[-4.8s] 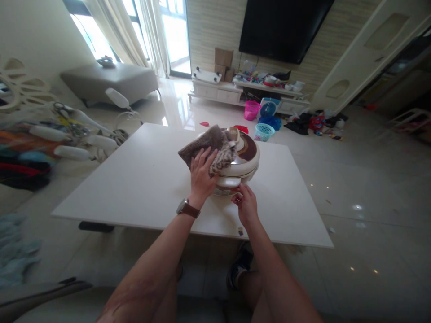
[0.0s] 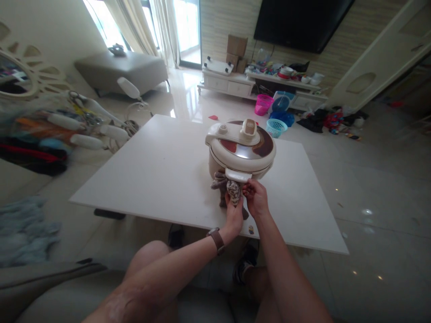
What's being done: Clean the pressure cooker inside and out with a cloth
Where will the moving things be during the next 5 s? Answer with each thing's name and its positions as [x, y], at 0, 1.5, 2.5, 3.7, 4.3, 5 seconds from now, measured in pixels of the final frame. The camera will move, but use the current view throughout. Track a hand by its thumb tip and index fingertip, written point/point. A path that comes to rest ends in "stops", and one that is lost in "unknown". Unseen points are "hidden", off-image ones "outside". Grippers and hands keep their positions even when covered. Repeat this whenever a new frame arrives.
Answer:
brown patterned cloth: [229, 190] [210, 164] [206, 155] [193, 155] [218, 184] [311, 147]
left hand: [242, 193]/[236, 186] [221, 170]/[215, 162] [211, 157]/[208, 150] [190, 155]/[200, 149] [201, 167]/[212, 166] [227, 178]/[230, 187]
right hand: [248, 179]/[249, 183] [248, 179]/[248, 183] [247, 178]/[247, 183] [249, 179]/[248, 182] [251, 202]/[238, 186] [301, 150]/[311, 142]

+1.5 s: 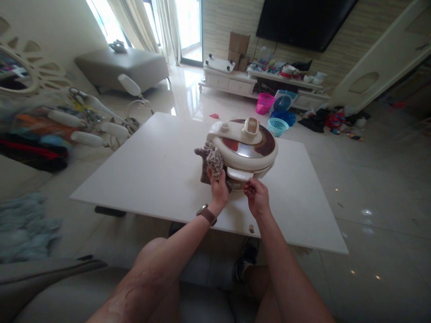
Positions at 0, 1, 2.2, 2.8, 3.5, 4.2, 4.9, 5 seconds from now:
brown patterned cloth: [211, 162] [207, 154] [194, 154] [219, 183] [315, 146] [248, 126] [250, 144] [249, 145]
left hand: [222, 169]/[216, 161] [213, 156]/[209, 149] [191, 154]/[201, 148] [203, 166]/[213, 165] [229, 176]/[232, 186] [234, 183]/[234, 188] [226, 198]/[228, 195] [227, 198]/[229, 195]
right hand: [249, 178]/[249, 182] [248, 178]/[249, 182] [250, 178]/[249, 182] [252, 201]/[240, 185] [304, 149]/[314, 141] [243, 140]/[241, 124] [248, 160]/[245, 145] [249, 160]/[246, 144]

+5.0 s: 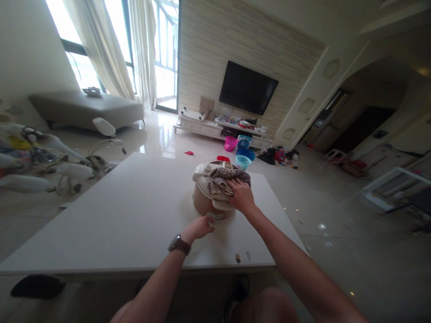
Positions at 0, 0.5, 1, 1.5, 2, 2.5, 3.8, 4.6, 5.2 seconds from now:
brown patterned cloth: [228, 180] [243, 174] [238, 212] [239, 215] [238, 215] [236, 216] [260, 212] [248, 218] [248, 222]
beige pressure cooker body: [213, 202] [213, 202] [213, 202] [213, 202] [213, 202] [213, 202] [214, 203] [199, 205] [198, 206]
left hand: [214, 230]/[215, 226] [211, 229]/[213, 226] [195, 205]/[200, 206] [190, 199]/[192, 198] [186, 199]/[187, 197] [189, 200]/[189, 197] [213, 205]/[211, 211] [174, 191]/[174, 200] [170, 186]/[172, 196]
right hand: [229, 192]/[225, 180] [245, 185]/[244, 177] [231, 217]/[230, 211] [231, 214]/[228, 210] unknown

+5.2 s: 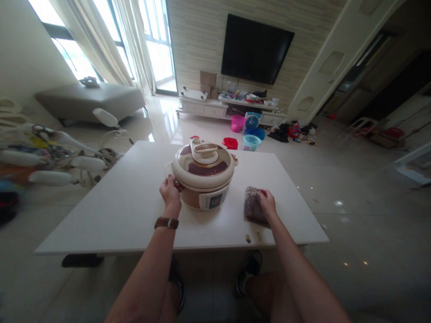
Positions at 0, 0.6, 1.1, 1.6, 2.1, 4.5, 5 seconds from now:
brown patterned cloth: [257, 205] [249, 214] [249, 214] [249, 214] [249, 214] hidden hidden
beige pressure cooker body: [204, 190] [207, 189] [198, 204] [197, 205] [196, 206] [167, 165] [167, 165]
round pressure cooker lid: [203, 162] [203, 162] [203, 162] [196, 177] [196, 178] [255, 202] [239, 203]
left hand: [171, 173]/[174, 182] [171, 175]/[174, 182] [154, 180]/[157, 186] [155, 180]/[156, 186] [154, 180]/[156, 186] [209, 187]/[218, 192] [204, 193]/[208, 192]
right hand: [258, 192]/[258, 190] [231, 158]/[237, 160] [223, 167]/[225, 162] [185, 165]/[197, 156] [183, 160]/[199, 156] unknown

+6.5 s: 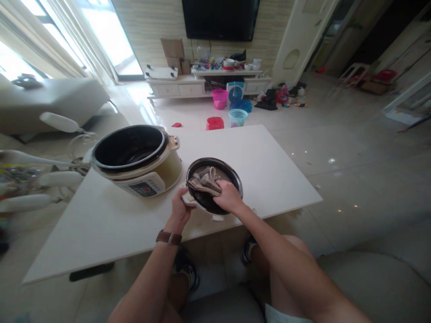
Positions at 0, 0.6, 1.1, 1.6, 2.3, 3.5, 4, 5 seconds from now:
brown patterned cloth: [207, 180] [224, 177] [227, 177] [222, 177] [213, 180] [220, 176] [215, 178] [217, 187]
round pressure cooker lid: [214, 187] [225, 188] stops
left hand: [189, 188]/[190, 188] [201, 187]/[203, 185] [201, 182]/[202, 184] [199, 186]/[197, 186] [200, 189]/[199, 187] [201, 189]/[200, 186] [201, 188]/[201, 184] [196, 181]/[198, 189]
right hand: [216, 196]/[212, 187] [226, 191]/[222, 178] [231, 190]/[227, 182] [225, 190]/[220, 182] [217, 194]/[209, 184] [227, 187]/[220, 177] [222, 187]/[216, 181] [216, 187]/[213, 182]

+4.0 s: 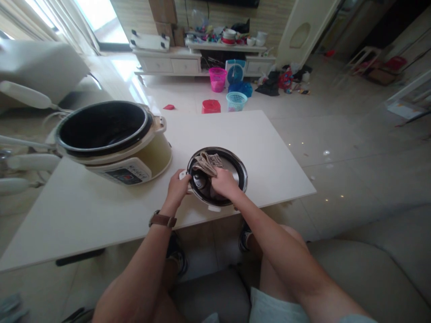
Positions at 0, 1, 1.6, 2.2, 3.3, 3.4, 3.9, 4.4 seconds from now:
brown patterned cloth: [207, 167] [209, 177] [208, 179] [210, 162] [222, 165] [222, 168] [215, 171] [213, 177]
left hand: [191, 177]/[191, 173] [185, 170]/[188, 178] stops
right hand: [214, 176]/[208, 170] [208, 176]/[204, 171] [210, 182]/[206, 177] [219, 175]/[213, 168] [233, 163]/[230, 157] [234, 164]/[230, 161] [230, 179]/[218, 173] [227, 183]/[210, 172]

